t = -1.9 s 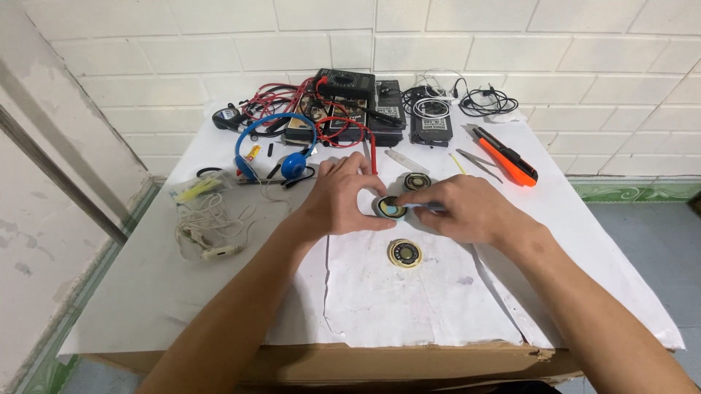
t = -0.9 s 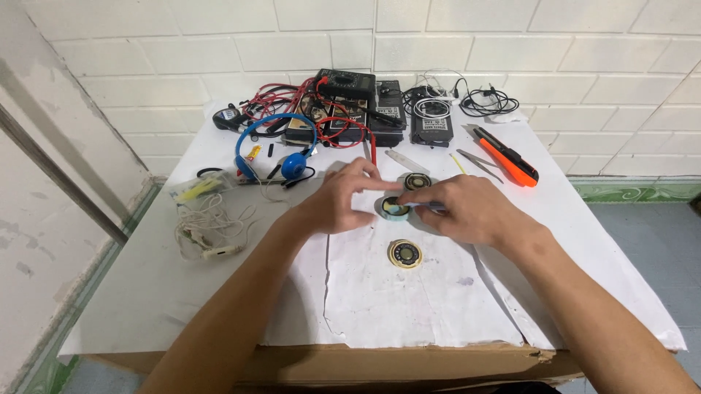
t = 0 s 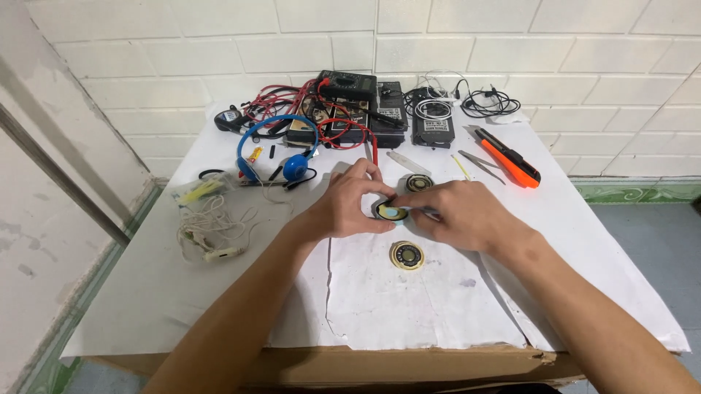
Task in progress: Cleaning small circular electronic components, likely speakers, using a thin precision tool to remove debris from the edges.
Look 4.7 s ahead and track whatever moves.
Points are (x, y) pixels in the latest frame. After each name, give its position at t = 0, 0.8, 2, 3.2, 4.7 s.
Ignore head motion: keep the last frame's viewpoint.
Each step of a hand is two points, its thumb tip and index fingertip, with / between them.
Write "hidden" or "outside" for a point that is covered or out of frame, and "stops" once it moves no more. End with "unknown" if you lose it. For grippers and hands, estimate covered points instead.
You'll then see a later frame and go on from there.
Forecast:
left hand: (392, 231)/(393, 200) (389, 233)/(381, 191) (397, 223)/(377, 197) (400, 228)/(386, 191) (399, 229)/(382, 201)
right hand: (413, 215)/(395, 203) (421, 212)/(405, 201) (425, 210)/(409, 200) (420, 215)/(402, 204) (419, 216)/(406, 206)

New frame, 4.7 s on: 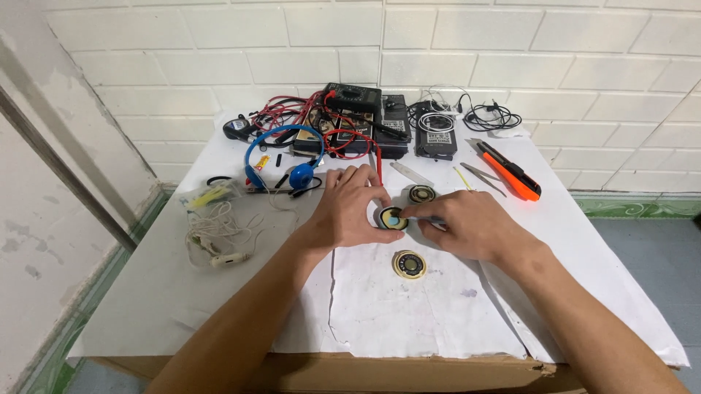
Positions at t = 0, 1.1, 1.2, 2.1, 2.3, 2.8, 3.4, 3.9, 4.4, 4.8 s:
left hand: (401, 238)/(385, 210) (399, 239)/(379, 206) (394, 244)/(382, 190) (395, 236)/(390, 207) (397, 238)/(392, 208) (394, 234)/(396, 206) (392, 240)/(389, 208) (398, 238)/(395, 209) stops
right hand: (421, 226)/(408, 215) (431, 220)/(416, 205) (430, 219)/(414, 204) (412, 227)/(395, 217) (410, 229)/(395, 221) (412, 236)/(390, 220) (426, 228)/(402, 219) (425, 228)/(404, 219) (420, 230)/(399, 219) (432, 218)/(403, 196)

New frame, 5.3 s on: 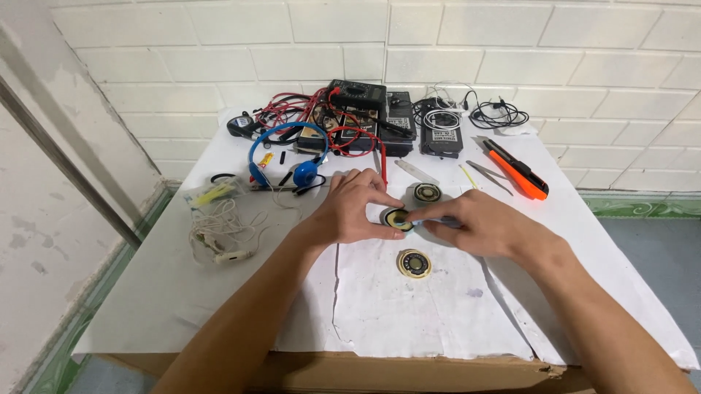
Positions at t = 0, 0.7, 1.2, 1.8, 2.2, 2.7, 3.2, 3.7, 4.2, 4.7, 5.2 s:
small blue-rimmed speaker with yellow and blue center: (398, 220) (398, 220) (391, 206) stops
small gold-rimmed black speaker: (414, 263) (414, 263) (414, 263) (401, 238) stops
thin light-blue precision knife: (439, 221) (435, 226) (467, 199) (458, 209) (437, 234) (437, 221) (434, 222) (437, 224) (441, 232) stops
left hand: (401, 239)/(400, 207) (402, 240)/(400, 208) (396, 223)/(386, 193) (401, 257)/(399, 227) (406, 259)/(401, 230) (408, 234)/(405, 211) (401, 224)/(400, 217) (398, 233)/(397, 215) (403, 256)/(396, 231) (407, 258)/(399, 230) (407, 261)/(398, 232)
right hand: (426, 226)/(405, 218) (421, 232)/(400, 226) (464, 202)/(441, 191) (450, 210)/(426, 201) (424, 240)/(401, 238) (437, 224)/(416, 209) (433, 221)/(400, 214) (437, 224)/(404, 221) (437, 231)/(408, 232) (429, 237)/(401, 236) (428, 238)/(404, 238)

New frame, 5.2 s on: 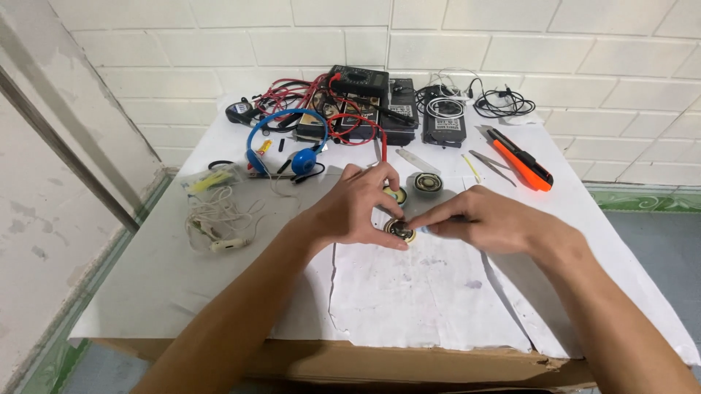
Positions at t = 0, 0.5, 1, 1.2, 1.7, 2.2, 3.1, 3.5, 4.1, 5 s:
thin light-blue precision knife: (438, 225) (452, 216) (442, 229) (449, 227) (439, 221) (446, 226) (434, 215) (437, 218) (443, 221) (438, 228)
left hand: (405, 251)/(397, 222) (402, 254)/(400, 224) (404, 251)/(400, 220) (404, 250)/(401, 219) (404, 251)/(402, 221) (404, 254)/(398, 222) (397, 218)/(396, 210) (397, 221)/(397, 213) (401, 246)/(399, 218) (403, 255)/(400, 226)
right hand: (427, 228)/(403, 227) (447, 220)/(420, 221) (432, 233)/(403, 233) (445, 228)/(417, 230) (434, 223)/(405, 219) (441, 226)/(414, 228) (431, 214)/(397, 203) (428, 221)/(398, 213) (439, 223)/(408, 219) (421, 233)/(397, 232)

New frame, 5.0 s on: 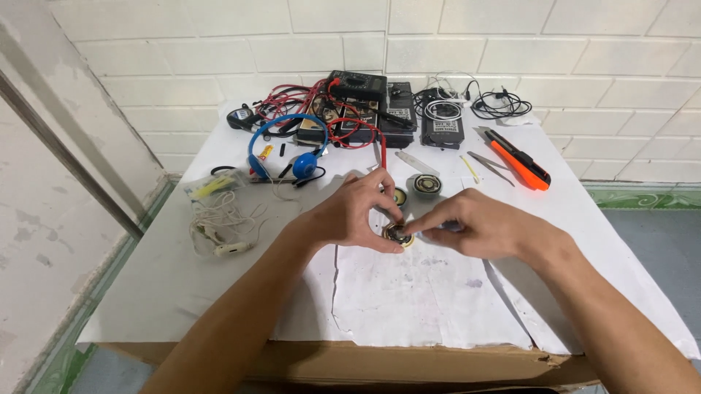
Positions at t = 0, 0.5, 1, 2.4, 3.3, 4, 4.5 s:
right hand: (421, 234)/(398, 234) (426, 233)/(404, 233) (437, 239)/(410, 242) (425, 232)/(402, 228) (430, 228)/(397, 223) (428, 235)/(398, 234) (422, 234)/(392, 233)

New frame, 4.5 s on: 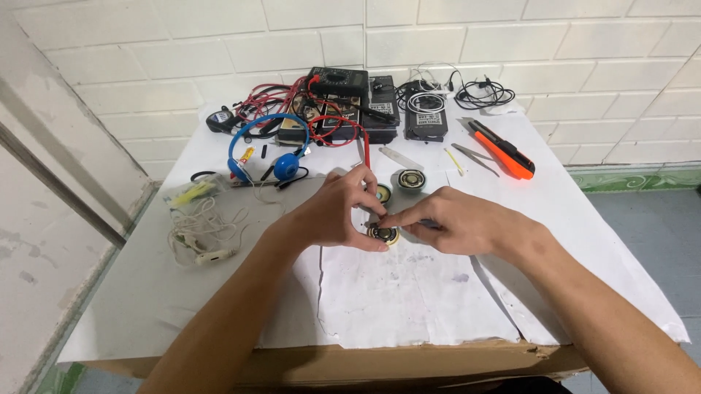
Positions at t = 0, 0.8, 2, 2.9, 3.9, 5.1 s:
thin light-blue precision knife: (415, 223) (427, 229) (429, 226) (417, 228) (427, 230) (431, 226)
right hand: (405, 230)/(376, 230) (420, 229)/(389, 237) (417, 230)/(387, 234) (403, 232)/(377, 233) (415, 233)/(388, 238) (426, 234)/(399, 235)

